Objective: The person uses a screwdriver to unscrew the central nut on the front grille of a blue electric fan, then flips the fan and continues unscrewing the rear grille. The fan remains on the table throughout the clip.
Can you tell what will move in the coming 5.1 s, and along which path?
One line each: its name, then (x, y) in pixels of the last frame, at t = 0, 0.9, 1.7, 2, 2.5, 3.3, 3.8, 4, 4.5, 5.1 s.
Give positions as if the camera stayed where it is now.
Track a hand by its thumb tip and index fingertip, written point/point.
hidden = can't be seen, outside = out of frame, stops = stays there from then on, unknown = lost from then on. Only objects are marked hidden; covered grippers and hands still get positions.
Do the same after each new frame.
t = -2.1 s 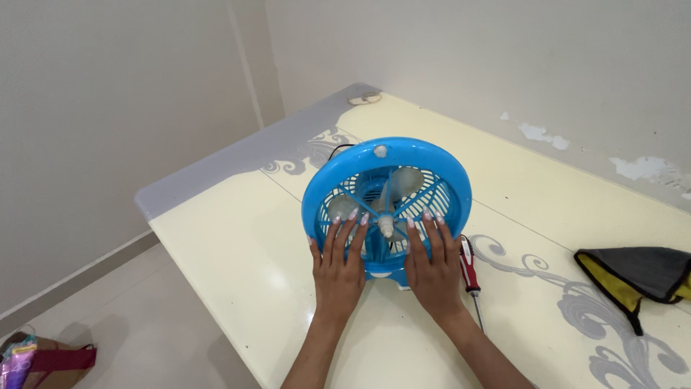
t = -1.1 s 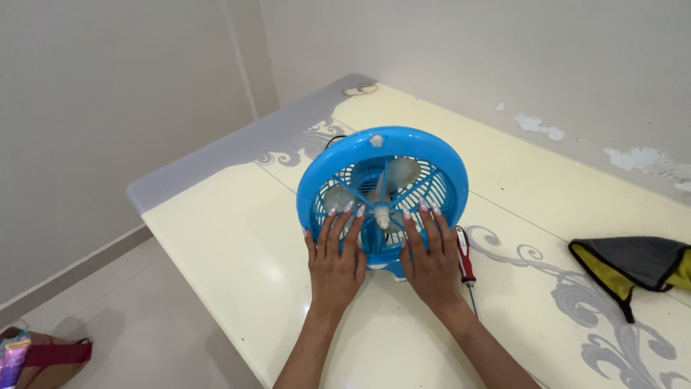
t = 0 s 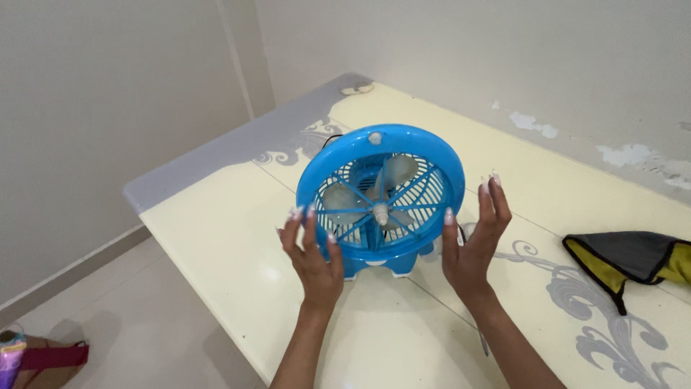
blue electric fan: (380, 202) (373, 205) (381, 244) (377, 268) (378, 267) (374, 257) stops
stars-and-stripes screwdriver: (472, 290) (472, 290) (472, 290) (472, 290) (472, 290) (461, 271) (475, 255) (502, 230) (439, 217) (500, 194)
left hand: (330, 236)/(311, 212) (307, 218)/(286, 191) (317, 236)/(296, 207) (314, 252)/(296, 230) (312, 253)/(294, 229) (431, 285)/(426, 250) (433, 287)/(431, 252) (437, 288)/(432, 256) (423, 274)/(423, 284) (362, 227)/(347, 198)
right hand: (450, 214)/(482, 188) (441, 209)/(461, 175) (448, 213)/(452, 185) (437, 230)/(436, 212) (438, 232)/(435, 214) (444, 257)/(455, 249) (455, 240)/(459, 240) (484, 209)/(473, 211) (461, 182)/(442, 195) (530, 173)/(517, 176)

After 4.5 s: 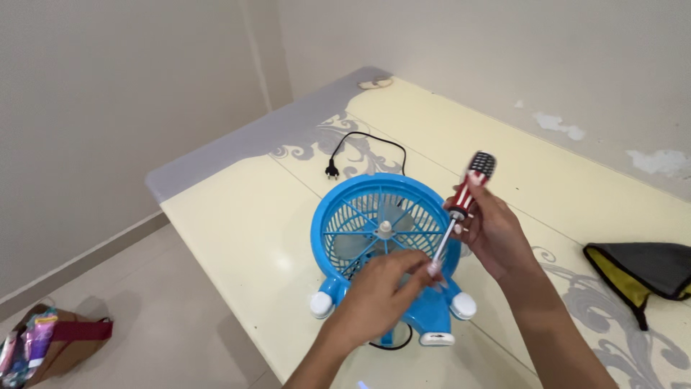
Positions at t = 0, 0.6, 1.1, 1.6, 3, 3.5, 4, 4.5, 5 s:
blue electric fan: (385, 251) (385, 251) (419, 273) (413, 266) stops
stars-and-stripes screwdriver: (459, 211) (521, 193) (508, 182) (501, 179) (499, 162) (496, 162) (496, 161) (492, 162) (490, 162)
left hand: (437, 267)/(436, 277) (379, 217)/(365, 188) (386, 234)/(356, 205) (407, 255)/(408, 243) (394, 247)/(402, 239) (406, 250)/(408, 245) stops
right hand: (480, 179)/(460, 191) (553, 172)/(539, 175) (524, 169)/(505, 177) (516, 170)/(500, 182) (483, 168)/(475, 173) (473, 168)/(468, 173) (470, 171)/(464, 174) stops

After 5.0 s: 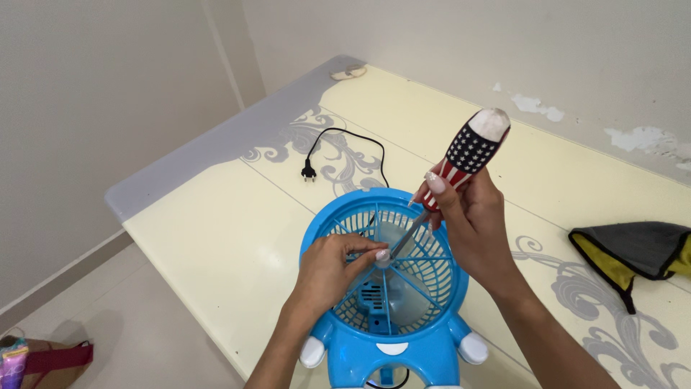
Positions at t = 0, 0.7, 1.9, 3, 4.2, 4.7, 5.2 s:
stars-and-stripes screwdriver: (445, 188) (404, 197) (443, 202) (425, 200) (420, 187) (426, 190) (434, 182)
left hand: (380, 258)/(384, 250) (382, 257)/(385, 250) (415, 238)/(421, 224) (377, 277)/(389, 253) (375, 265)/(379, 251) (376, 265)/(380, 253) (381, 266)/(384, 252)
right hand: (436, 177)/(432, 178) (386, 211)/(388, 188) (440, 184)/(431, 166) (415, 201)/(436, 176) (431, 181)/(397, 159) (424, 186)/(411, 164) (424, 180)/(418, 161)

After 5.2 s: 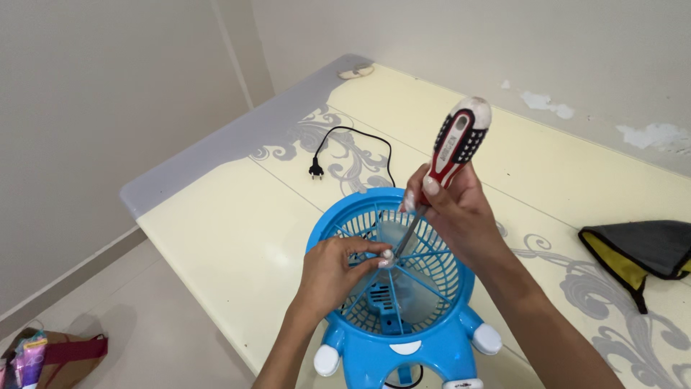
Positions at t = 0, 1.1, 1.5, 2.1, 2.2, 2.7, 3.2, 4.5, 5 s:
stars-and-stripes screwdriver: (438, 180) (423, 189) (426, 185) (423, 178) (425, 179) (419, 181) (436, 180) (422, 184) (420, 187)
right hand: (428, 179)/(422, 159) (406, 205)/(426, 170) (421, 193)/(409, 167) (416, 194)/(411, 169) (418, 192)/(413, 165) (407, 200)/(429, 150) (411, 195)/(424, 155) (394, 197)/(406, 147) (402, 203)/(404, 156)

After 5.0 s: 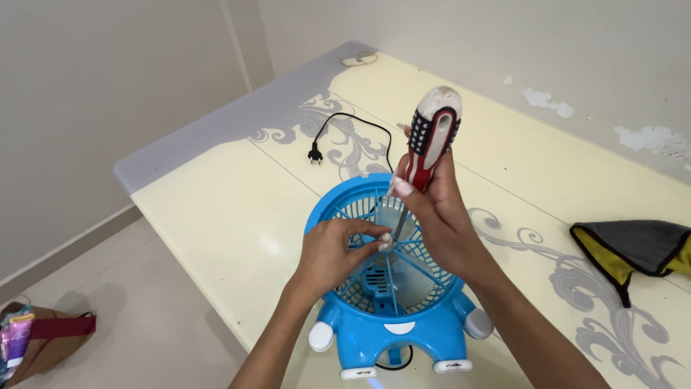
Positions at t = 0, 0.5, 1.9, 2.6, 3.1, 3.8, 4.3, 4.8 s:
stars-and-stripes screwdriver: (421, 169) (418, 162) (427, 156) (475, 137) (474, 151) (559, 173) (528, 206) (523, 207)
left hand: (386, 247)/(388, 235) (380, 250)/(384, 238) (381, 250)/(384, 236) (382, 252)/(384, 224) (378, 242)/(370, 205) (447, 222)/(447, 215) (465, 241)/(466, 241) (472, 240)/(470, 244)
right hand: (402, 183)/(407, 138) (411, 176)/(433, 129) (410, 166)/(421, 154) (465, 139)/(474, 107) (488, 139)/(472, 128) (567, 163)/(558, 151) (521, 199)/(522, 201) (516, 200)/(522, 202)

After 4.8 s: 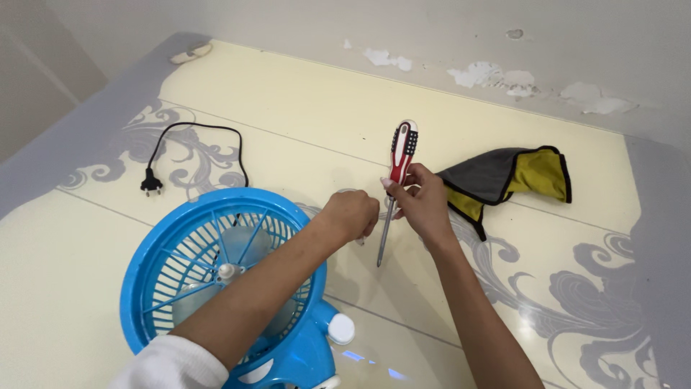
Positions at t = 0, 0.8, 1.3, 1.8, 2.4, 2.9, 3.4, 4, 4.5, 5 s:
blue electric fan: (229, 297) (229, 297) (229, 297) (229, 297) (259, 304) (256, 310) (236, 321) stops
stars-and-stripes screwdriver: (394, 186) (339, 146) (244, 178) (218, 189) (189, 240) (204, 211) (203, 206) (208, 214) (188, 214) (190, 222)
left hand: (363, 227)/(360, 234) (225, 284)/(229, 262) (208, 287)/(206, 246) (224, 279)/(229, 254) (215, 297)/(223, 288) (221, 302)/(223, 277) (232, 260)/(241, 243) (245, 264)/(240, 251) (227, 256)/(239, 242) (236, 258)/(232, 245)
right hand: (385, 181)/(393, 180) (329, 134)/(329, 126) (225, 188)/(239, 161) (199, 209)/(214, 180) (179, 268)/(184, 238) (207, 242)/(188, 221) (197, 241)/(180, 197) (181, 237)/(177, 182) (173, 223)/(184, 162) (156, 251)/(185, 197)

